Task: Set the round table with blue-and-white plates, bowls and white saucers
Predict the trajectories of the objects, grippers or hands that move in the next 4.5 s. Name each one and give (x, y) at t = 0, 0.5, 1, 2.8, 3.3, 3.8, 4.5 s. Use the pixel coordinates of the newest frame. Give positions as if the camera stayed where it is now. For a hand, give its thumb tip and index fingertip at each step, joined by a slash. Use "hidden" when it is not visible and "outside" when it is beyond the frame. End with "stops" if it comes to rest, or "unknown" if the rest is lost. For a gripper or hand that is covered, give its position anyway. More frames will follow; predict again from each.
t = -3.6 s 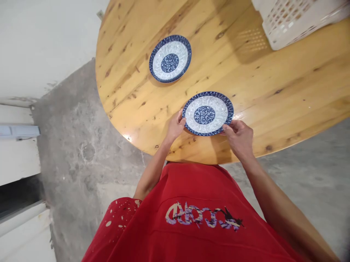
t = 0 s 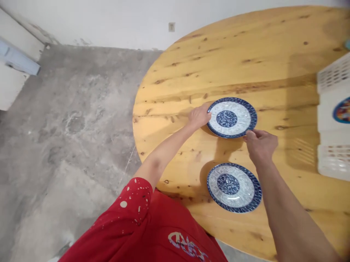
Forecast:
blue-and-white plate: (230, 118) (232, 119) (191, 122) (172, 122) stops
left hand: (208, 114)/(208, 112) (211, 113)/(214, 112) (171, 118)/(171, 120) (127, 132)/(130, 135) (135, 179)/(135, 182) (123, 188)/(121, 191) (101, 153)/(98, 156)

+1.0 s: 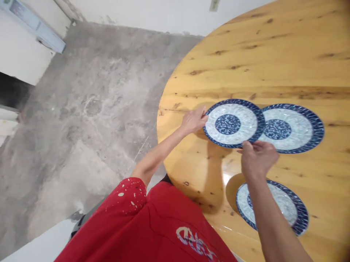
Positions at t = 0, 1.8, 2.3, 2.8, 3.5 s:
blue-and-white plate: (232, 124) (205, 119) stops
left hand: (207, 116)/(206, 117) (150, 123)/(153, 127) (151, 171)/(150, 174) (136, 177)/(134, 179) (119, 139)/(116, 142)
right hand: (243, 142)/(250, 144) (211, 173)/(214, 170) (192, 213)/(192, 206) (172, 222)/(172, 212) (146, 164)/(148, 161)

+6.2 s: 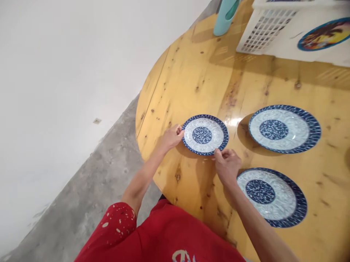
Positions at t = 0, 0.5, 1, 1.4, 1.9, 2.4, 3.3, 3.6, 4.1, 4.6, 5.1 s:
blue-and-white plate: (204, 135) (192, 134) (189, 138) (188, 137) (188, 135) (185, 130) stops
left hand: (182, 132)/(181, 134) (173, 130)/(171, 133) (171, 132)/(168, 135) (171, 132)/(168, 134) (170, 129)/(167, 131) (168, 124)/(165, 126) (142, 144)/(144, 146) (146, 161)/(147, 162) (152, 187)/(153, 190) (138, 180)/(140, 183) (110, 153)/(113, 156)
right hand: (215, 149)/(218, 156) (199, 149)/(201, 156) (193, 152)/(196, 159) (193, 152)/(196, 158) (193, 149)/(194, 156) (190, 144)/(191, 150) (187, 177)/(185, 182) (197, 194)/(193, 195) (210, 228)/(205, 225) (182, 208)/(182, 206) (141, 171)/(144, 172)

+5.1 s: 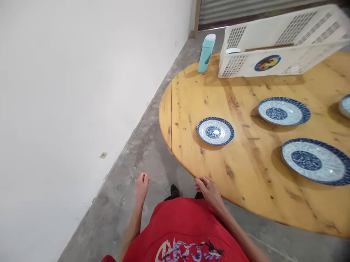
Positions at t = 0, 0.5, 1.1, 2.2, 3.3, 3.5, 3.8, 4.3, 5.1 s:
blue-and-white plate: (281, 112) (281, 112) (281, 112) (281, 112) (266, 108) (264, 108) (240, 104) (198, 94) (194, 93)
left hand: (146, 175)/(148, 178) (156, 152)/(158, 155) (169, 126)/(170, 129) (202, 122)/(197, 123) (232, 105)/(230, 108) (239, 104)/(238, 107) (225, 101)/(224, 104) (186, 94)/(185, 96) (183, 92)/(181, 94)
right hand: (195, 179)/(195, 183) (203, 163)/(204, 166) (222, 148)/(219, 149) (219, 138)/(213, 144) unknown

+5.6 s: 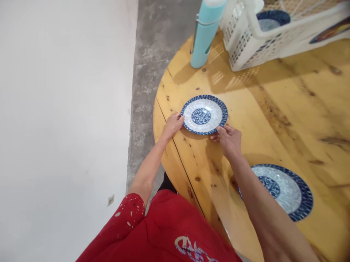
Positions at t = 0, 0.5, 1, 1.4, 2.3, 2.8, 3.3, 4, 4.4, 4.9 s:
blue-and-white plate: (203, 115) (201, 111) (201, 112) (202, 112) (206, 110) (206, 109) (207, 108) (208, 108) (207, 107) (210, 107)
left hand: (184, 116)/(182, 121) (183, 112)/(180, 116) (182, 112)/(180, 117) (182, 112)/(180, 116) (166, 111)/(169, 115) (183, 113)/(183, 117) (188, 113)/(186, 115) (189, 116)/(186, 118) (188, 115)/(187, 115) (190, 114)/(189, 114)
right hand: (216, 128)/(214, 131) (214, 124)/(211, 125) (211, 126)/(209, 128) (212, 125)/(211, 127) (215, 160)/(211, 159) (216, 189)/(211, 185) (219, 194)/(213, 188) (226, 196)/(219, 188) stops

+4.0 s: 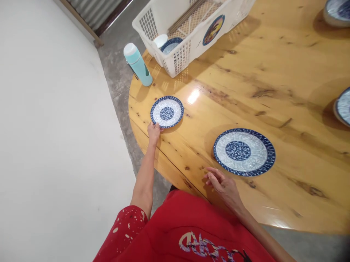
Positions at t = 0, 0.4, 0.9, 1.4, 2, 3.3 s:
left hand: (158, 123)/(157, 125) (157, 123)/(157, 123) (158, 122)/(158, 122) (158, 122)/(157, 123) (163, 164)/(165, 163) (215, 220)/(219, 222)
right hand: (208, 174)/(206, 171) (208, 174)/(203, 170) (211, 175)/(206, 171) (214, 176)/(209, 174) (214, 179)/(210, 176) outside/(264, 253)

